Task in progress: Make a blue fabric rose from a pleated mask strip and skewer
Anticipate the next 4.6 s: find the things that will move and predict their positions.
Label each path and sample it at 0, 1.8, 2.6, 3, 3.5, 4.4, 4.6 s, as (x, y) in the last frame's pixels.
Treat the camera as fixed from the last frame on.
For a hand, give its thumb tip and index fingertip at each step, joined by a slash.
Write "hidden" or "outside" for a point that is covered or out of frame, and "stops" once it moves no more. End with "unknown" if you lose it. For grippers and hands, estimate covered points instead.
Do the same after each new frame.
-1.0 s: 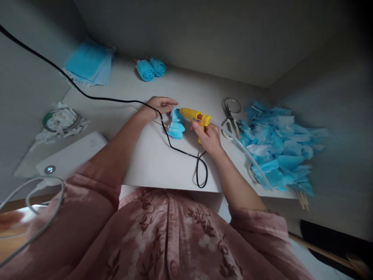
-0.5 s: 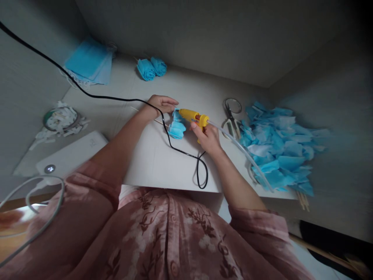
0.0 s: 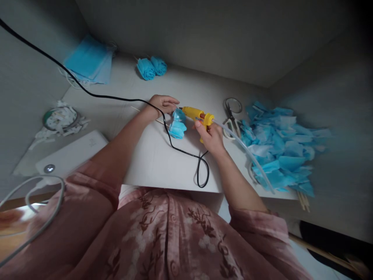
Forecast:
yellow hot glue gun: (199, 116) (209, 114) (214, 112) (216, 111) (215, 111) (208, 111) (208, 110)
blue pleated mask strip on skewer: (178, 125) (183, 122) (186, 122) (183, 124) (178, 126) (174, 130) (176, 130)
left hand: (175, 109)/(179, 104) (169, 102)/(172, 100) (186, 117)/(181, 119) (185, 130)/(178, 125) (178, 128)/(174, 130) (174, 110)/(172, 115) (176, 113)/(174, 117)
right hand: (195, 121)/(192, 122) (206, 120)/(200, 120) (210, 117)/(203, 112) (213, 117)/(207, 112) (211, 116)/(205, 114) (204, 116)/(201, 126) (204, 113)/(200, 122)

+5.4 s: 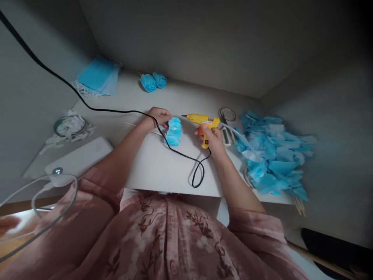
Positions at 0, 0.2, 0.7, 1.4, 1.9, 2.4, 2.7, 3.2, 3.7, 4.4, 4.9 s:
yellow hot glue gun: (203, 121) (199, 122) (194, 123) (192, 125) (192, 125) (195, 125) (193, 125) (193, 125) (191, 126) (191, 126) (196, 125)
right hand: (202, 122)/(198, 131) (197, 124)/(194, 132) (191, 127)/(190, 136) (188, 131)/(187, 134) (189, 130)/(188, 133) (191, 130)/(189, 133) (190, 130)/(189, 134) (189, 131)/(188, 129) (188, 132)/(187, 128) (187, 133)/(187, 122) (191, 131)/(191, 123)

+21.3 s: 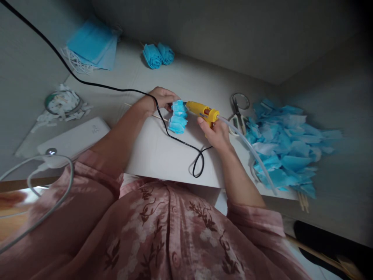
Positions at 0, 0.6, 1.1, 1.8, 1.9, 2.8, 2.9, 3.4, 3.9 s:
left hand: (177, 100)/(181, 102) (177, 100)/(182, 101) (176, 99)/(181, 101) (179, 102)/(180, 102) (179, 104)/(180, 101) (178, 107)/(182, 101) stops

